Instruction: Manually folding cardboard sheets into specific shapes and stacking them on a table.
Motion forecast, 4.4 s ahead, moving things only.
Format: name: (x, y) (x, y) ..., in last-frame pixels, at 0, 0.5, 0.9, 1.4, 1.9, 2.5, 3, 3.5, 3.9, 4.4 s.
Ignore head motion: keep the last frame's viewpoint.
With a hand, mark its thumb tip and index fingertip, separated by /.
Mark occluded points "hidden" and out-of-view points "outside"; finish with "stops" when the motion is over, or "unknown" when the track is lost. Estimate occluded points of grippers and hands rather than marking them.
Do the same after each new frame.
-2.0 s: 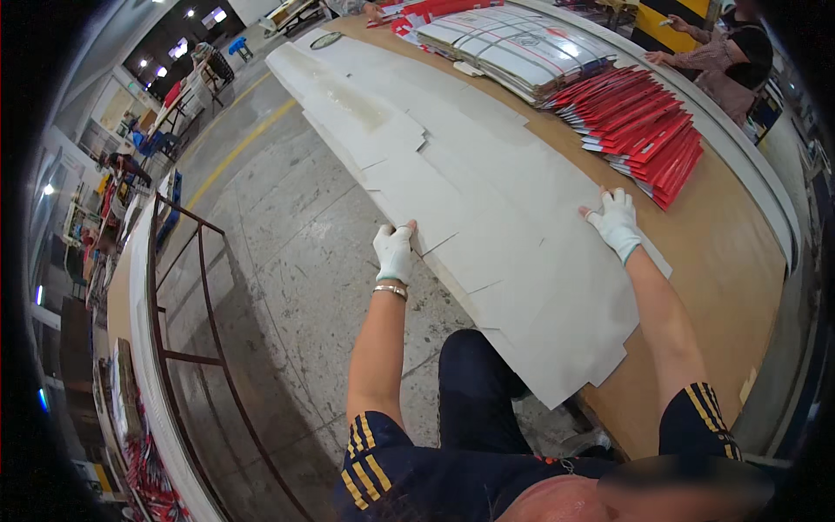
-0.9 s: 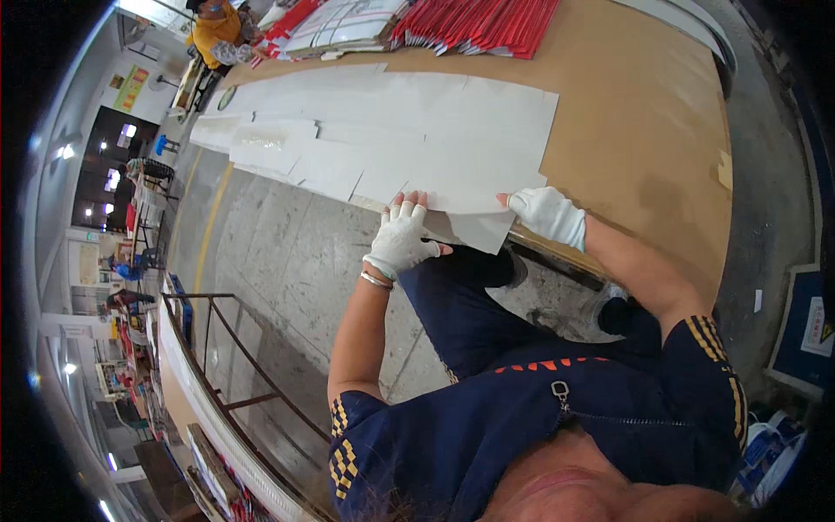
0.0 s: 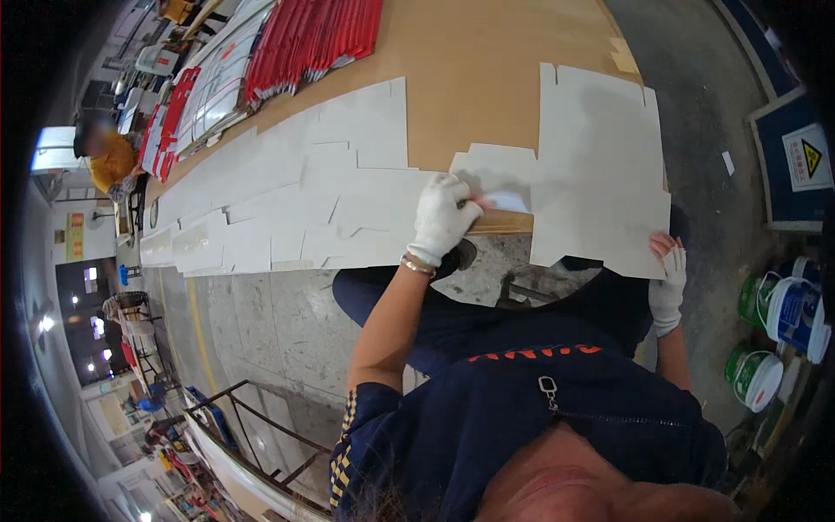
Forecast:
red and white cardboard box blank: (535, 189) (544, 185) (574, 182) (640, 196) (566, 159) (580, 167) (579, 171) (588, 157) (586, 159) (590, 152)
left hand: (484, 207)/(475, 201) (550, 216)/(546, 200) (578, 246)/(585, 190) (600, 276)/(606, 206) (468, 241)/(477, 226) (498, 261)/(491, 194) (455, 193)/(411, 173) (508, 220)/(524, 180) (518, 222)/(529, 181) (533, 210)/(529, 168)
right hand: (657, 259)/(653, 241) (653, 223)/(672, 201) (603, 268)/(605, 253) (651, 219)/(660, 204) (645, 194)/(634, 167) (572, 245)/(564, 207) (575, 247)/(570, 207) (587, 223)/(567, 199) (574, 230)/(557, 208) (583, 244)/(564, 215)

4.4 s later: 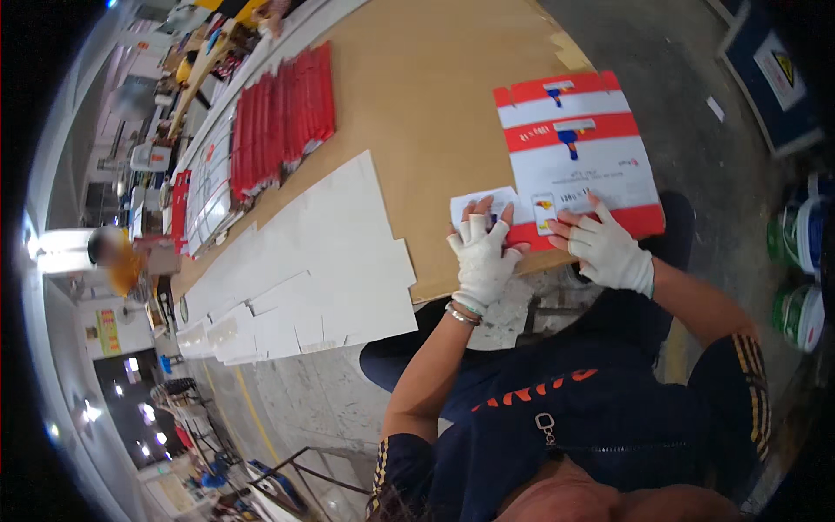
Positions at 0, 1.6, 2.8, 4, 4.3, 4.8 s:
red and white cardboard box blank: (568, 167) (352, 86) stops
red and white cardboard box blank: (346, 258) (310, 276) (501, 234) (621, 204) (537, 204) (545, 192)
left hand: (524, 247)/(509, 206) (392, 272)/(369, 254) (459, 267)/(449, 262) (602, 282)/(595, 219) (567, 294)/(565, 247) (479, 272)/(476, 261)
right hand: (582, 265)/(555, 243) (365, 183)/(352, 168) (650, 255)/(647, 237) (655, 233)/(653, 218) (630, 207)/(615, 183) (641, 207)/(627, 174)

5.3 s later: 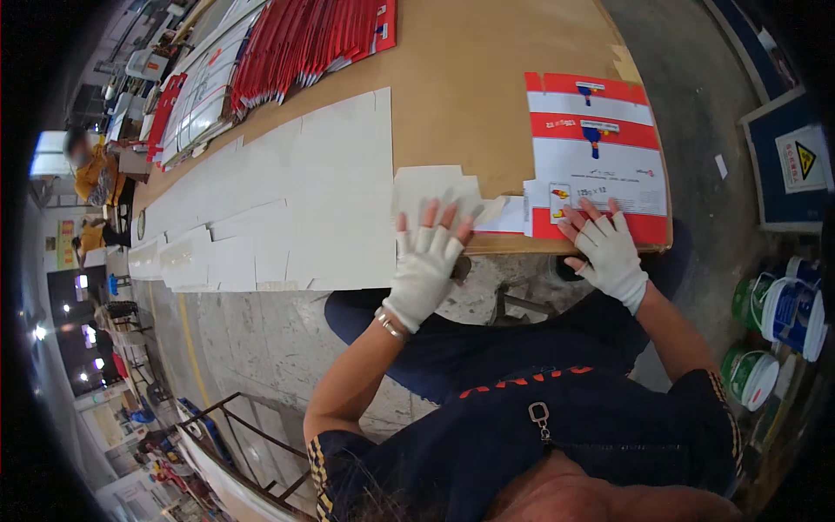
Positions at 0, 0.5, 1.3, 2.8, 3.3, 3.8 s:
red and white cardboard box blank: (581, 176) (585, 179) (599, 177) (440, 6) (391, 8) (391, 8)
red and white cardboard box blank: (339, 196) (339, 196) (339, 196) (339, 196) (355, 192) (530, 194)
left hand: (465, 273)/(463, 211) (452, 198)/(413, 177) (519, 236)/(522, 189) (414, 285)/(392, 249) (423, 284)/(419, 264) (459, 253)/(459, 229)
right hand: (571, 260)/(562, 223) (572, 263)/(566, 225) (576, 250)/(556, 226) (462, 15)/(456, 9) (441, 253)/(415, 232) (646, 249)/(636, 241)

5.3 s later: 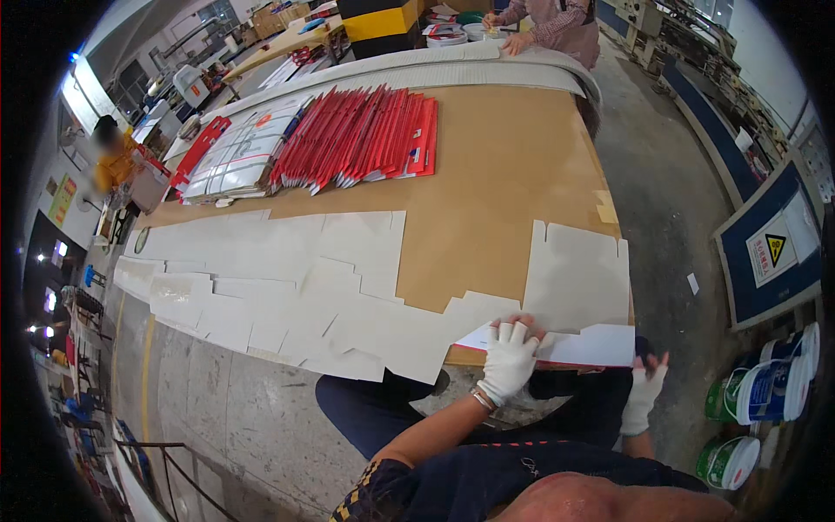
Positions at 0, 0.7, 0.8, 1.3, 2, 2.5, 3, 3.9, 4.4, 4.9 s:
red and white cardboard box blank: (535, 320) (548, 288) (534, 299) (547, 298) (565, 300) (548, 302) (557, 307) (565, 298) (566, 299) (583, 311)
left hand: (537, 351)/(536, 337) (562, 392)/(569, 345) (541, 394)/(550, 351) (454, 368)/(453, 359) (474, 344)/(471, 337) (497, 351)/(485, 303) (431, 340)/(395, 296) (495, 353)/(505, 317) (503, 351)/(509, 314) (532, 358)/(516, 312)
right hand: (634, 365)/(660, 348) (591, 344)/(592, 320) (590, 341)/(584, 318) (610, 338)/(600, 312) (622, 343)/(619, 309) (555, 365)/(548, 331) (542, 381)/(541, 340) (545, 360)/(530, 340) (547, 362)/(531, 344) (561, 402)/(559, 385)

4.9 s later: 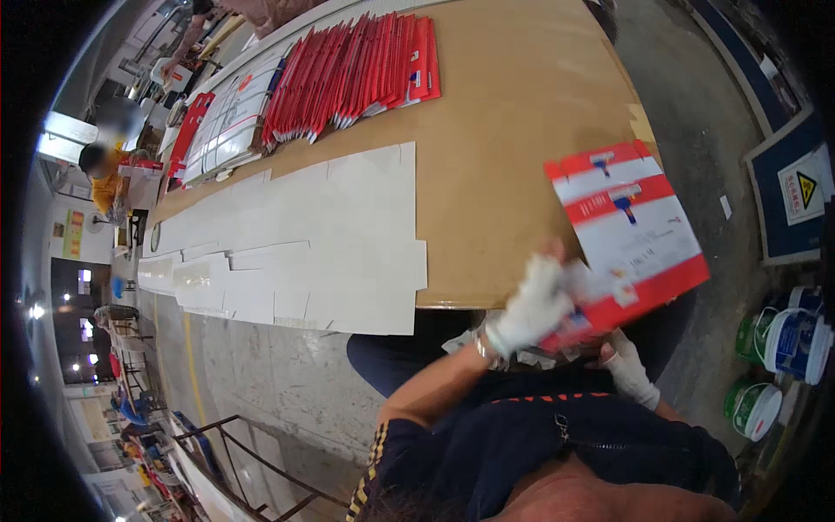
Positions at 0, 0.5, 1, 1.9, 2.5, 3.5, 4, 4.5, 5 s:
red and white cardboard box blank: (624, 241) (484, 80) (439, 57) stops
red and white cardboard box blank: (359, 248) (359, 248) (376, 246) (557, 252) (592, 255) (573, 224) (591, 214) (581, 228) (586, 238)
left hand: (570, 295)/(550, 242) (429, 338)/(401, 301) (447, 322)/(442, 308) (545, 307)/(545, 291) (585, 307)/(598, 263) (481, 315)/(487, 300) (495, 278)/(486, 277) (518, 309)/(503, 251) (469, 279)/(406, 250)
right hand: (601, 342)/(598, 321) (550, 93)/(541, 80) (464, 261)/(443, 238) (656, 302)/(666, 276) (597, 319)/(587, 301) (637, 272)/(627, 242) (649, 275)/(647, 237) (582, 304)/(578, 266) (584, 314)/(582, 278)

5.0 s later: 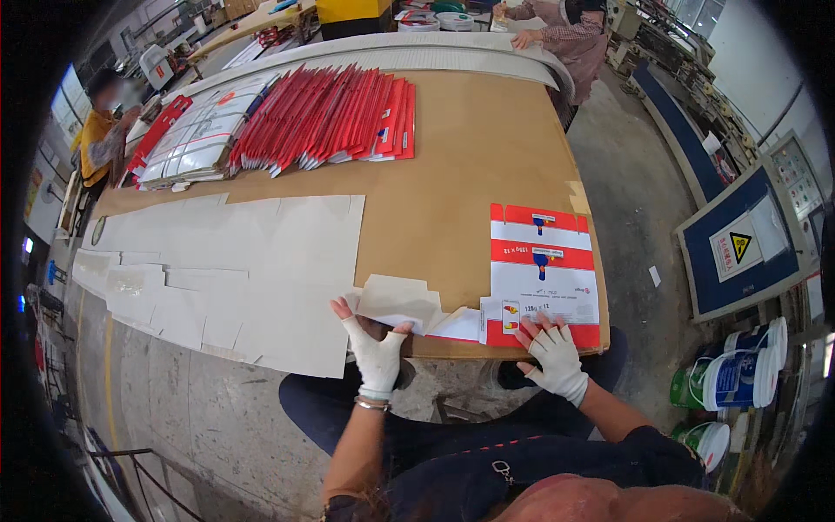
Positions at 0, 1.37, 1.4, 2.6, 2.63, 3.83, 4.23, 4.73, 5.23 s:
red and white cardboard box blank: (528, 290) (537, 280) (537, 279) (440, 114) (427, 119) (428, 128) stops
red and white cardboard box blank: (294, 284) (294, 284) (294, 284) (294, 284) (305, 277) (495, 319) (502, 313) (534, 326) (510, 290)
left hand: (412, 326)/(355, 291) (479, 338)/(476, 297) (481, 333)/(477, 292) (342, 380)/(330, 347) (335, 377)/(325, 348) (442, 352)/(444, 337) (498, 356)/(499, 341) (535, 373)/(549, 328) (489, 379)/(499, 338)
right hand: (521, 366)/(519, 332) (531, 361)/(517, 331) (532, 360)/(518, 330) (445, 134)/(445, 134) (437, 132)/(441, 133) (602, 365)/(599, 358) (595, 344)/(609, 321) (541, 375)/(540, 362) (573, 326)/(567, 302)

